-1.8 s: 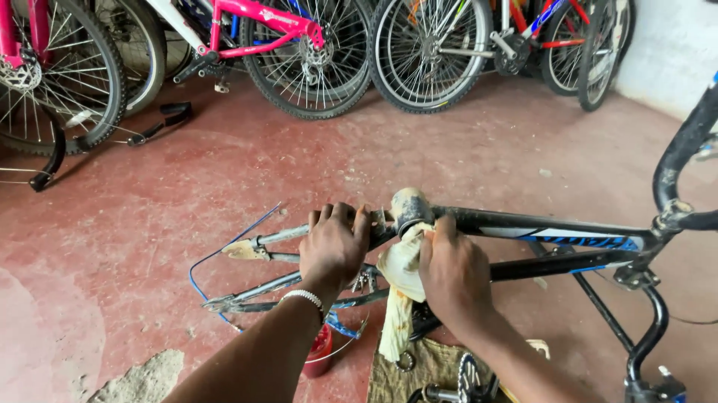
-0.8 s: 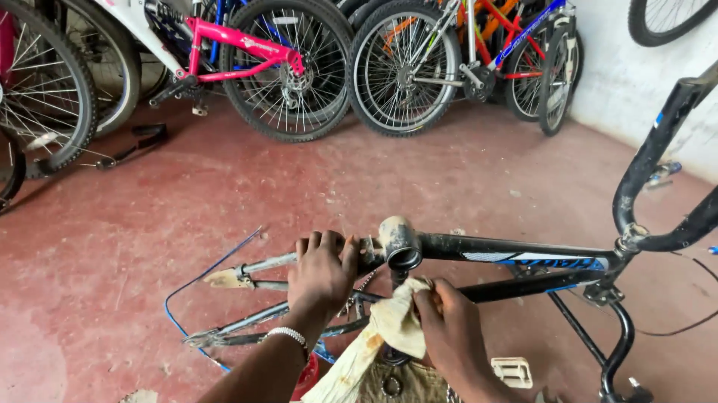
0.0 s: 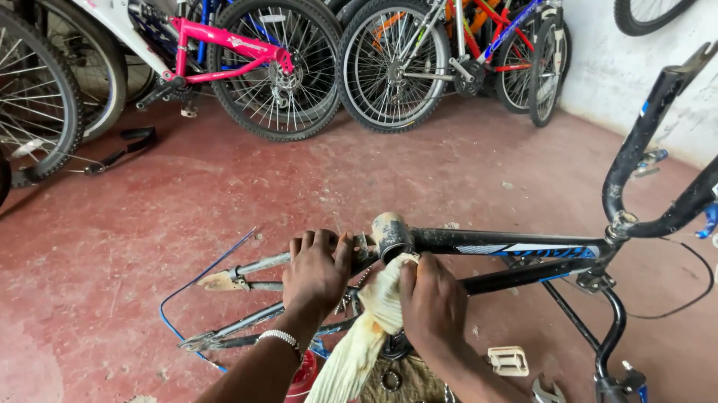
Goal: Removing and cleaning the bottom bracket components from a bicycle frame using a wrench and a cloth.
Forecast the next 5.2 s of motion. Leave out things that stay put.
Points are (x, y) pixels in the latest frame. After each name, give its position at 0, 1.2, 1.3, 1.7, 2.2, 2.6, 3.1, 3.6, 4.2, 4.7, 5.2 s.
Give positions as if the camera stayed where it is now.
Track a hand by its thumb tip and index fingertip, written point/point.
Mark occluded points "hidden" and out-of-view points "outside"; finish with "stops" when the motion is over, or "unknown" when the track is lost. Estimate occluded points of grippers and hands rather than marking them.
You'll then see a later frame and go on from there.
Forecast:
pale yellow cleaning rag: (372, 317) (365, 296) (365, 302) (391, 303) (352, 319) (254, 322) (219, 360) (221, 323) (241, 355) (265, 351) (132, 350)
left hand: (350, 236)/(331, 244) (347, 238)/(328, 244) (347, 239)/(331, 244) (349, 237)/(331, 244) (347, 253)/(336, 248) (223, 308)/(220, 267) (232, 321)/(248, 332) (177, 306)/(203, 294) (167, 328)/(216, 308) (177, 334)/(203, 323) (157, 288)/(167, 318)
right hand: (412, 263)/(413, 276) (394, 260)/(381, 266) (389, 260)/(382, 270) (414, 274)/(411, 270) (353, 311)/(347, 289) (380, 225)/(379, 215) (390, 223)/(388, 210) (397, 216)/(392, 208) (400, 212)/(394, 205) (402, 218)/(393, 205) (400, 223)/(391, 207)

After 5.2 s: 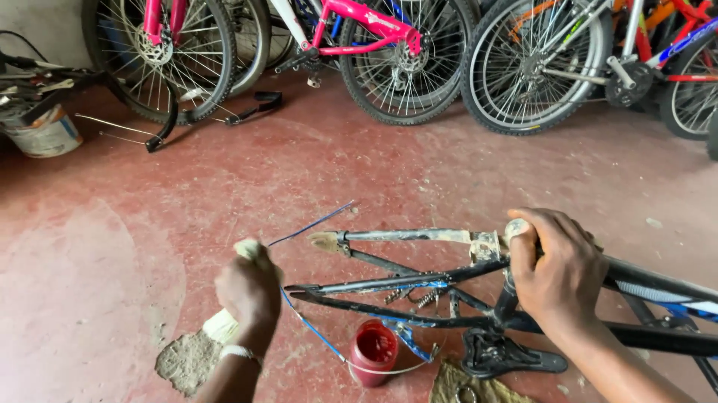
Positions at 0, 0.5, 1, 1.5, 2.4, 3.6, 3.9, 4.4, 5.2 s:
pale yellow cleaning rag: (238, 293) (355, 257) (333, 261) (348, 262) (329, 246) (330, 274) (315, 272) (312, 287) (253, 307)
left hand: (265, 245)/(268, 273) (320, 236)/(333, 242) (306, 234)/(307, 235) (313, 223)/(336, 239) (296, 225)/(312, 240) (324, 254)/(326, 247) (300, 250)/(305, 249) (285, 262)/(302, 271) (224, 254)/(232, 273)
right hand: (526, 237)/(518, 216) (524, 239)/(514, 219) (518, 236)/(511, 216) (521, 235)/(511, 215) (516, 235)/(510, 216) (524, 239)/(514, 218) (522, 241)/(514, 218) (518, 233)/(513, 215) (538, 230)/(523, 217)

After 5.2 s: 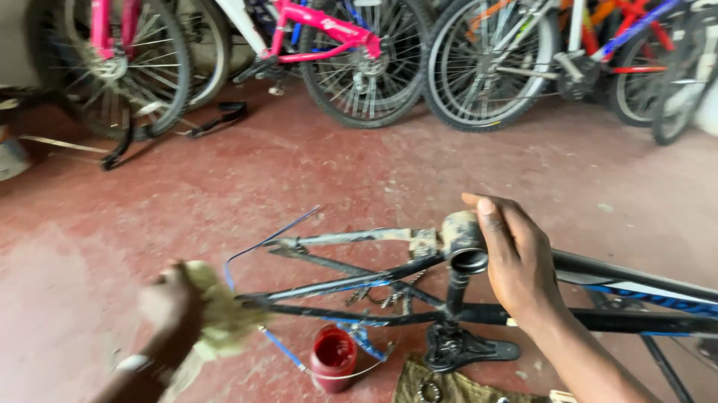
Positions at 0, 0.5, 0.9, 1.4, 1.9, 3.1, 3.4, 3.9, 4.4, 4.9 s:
pale yellow cleaning rag: (219, 313) (431, 329) (435, 315) (439, 275) (451, 291) (461, 252) (449, 270) (434, 258) (441, 251) (453, 236)
left hand: (184, 262)/(195, 281) (427, 266)/(412, 280) (415, 213)/(398, 261) (408, 217)/(404, 249) (402, 229)/(397, 259) (397, 220)/(395, 250) (399, 219)/(396, 246) (397, 215)/(396, 244) (399, 216)/(399, 246) (400, 212)/(400, 238)
right hand: (481, 216)/(470, 205) (438, 329)/(436, 316) (481, 280)/(497, 275) (456, 248)/(471, 225) (437, 224)/(443, 233) (490, 208)/(510, 208) (438, 219)/(461, 245) (431, 222)/(443, 235) (449, 231)/(450, 233) (434, 197)/(443, 208)

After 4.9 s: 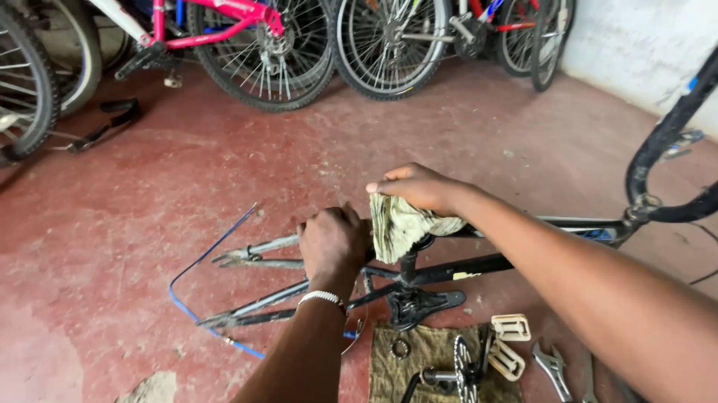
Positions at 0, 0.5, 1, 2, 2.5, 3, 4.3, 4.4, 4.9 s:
pale yellow cleaning rag: (399, 225) (399, 240) (395, 235) (397, 234) (437, 227) (406, 229) (392, 226) (393, 226) (387, 223)
right hand: (377, 191)/(386, 200) (377, 195)/(401, 218) (379, 199)/(395, 209) (380, 193)/(387, 195) (382, 197)/(384, 213) (385, 193)/(379, 201) (372, 201)/(381, 201) (370, 199)/(382, 195) (384, 201)/(386, 198)

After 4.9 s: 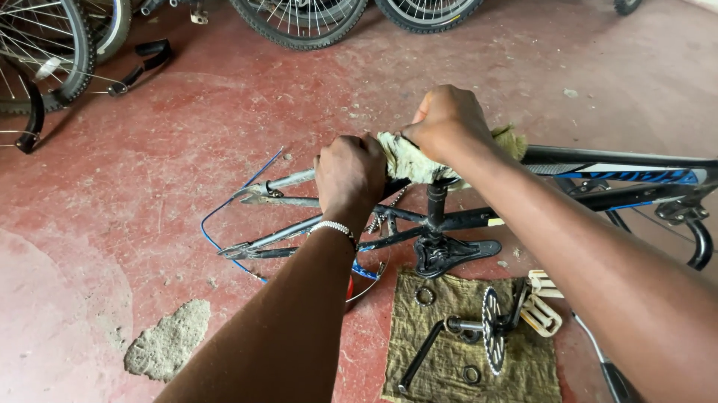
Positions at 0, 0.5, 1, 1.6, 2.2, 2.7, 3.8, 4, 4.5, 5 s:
pale yellow cleaning rag: (414, 161) (428, 159) (434, 167) (424, 165) (420, 171) (415, 174) (422, 170) (418, 166) (426, 165) (433, 169)
right hand: (411, 137)/(414, 133) (394, 136)/(399, 125) (429, 111)/(434, 136) (411, 107)/(409, 142) (400, 121)/(407, 132) (405, 135)/(433, 151) (430, 157)/(432, 144) (395, 140)/(417, 139) (395, 135)/(427, 142) (403, 132)/(440, 140)

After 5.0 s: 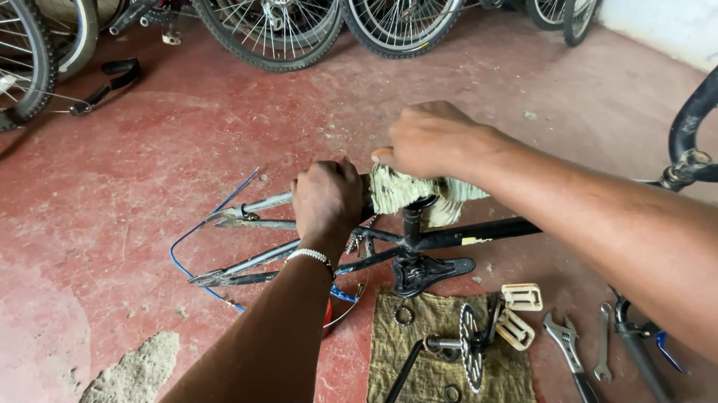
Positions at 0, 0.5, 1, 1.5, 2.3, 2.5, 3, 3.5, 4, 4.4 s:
pale yellow cleaning rag: (408, 191) (398, 189) (395, 200) (393, 199) (408, 187) (413, 185) (408, 178) (407, 176) (401, 177) (394, 172)
right hand: (379, 156)/(415, 164) (392, 154)/(417, 161) (378, 160)/(407, 149) (375, 156)/(410, 155) (402, 146)/(439, 180) (401, 143)/(426, 163) (403, 134)/(443, 169) (403, 138)/(416, 166) (393, 136)/(435, 163) (389, 148)/(387, 145)

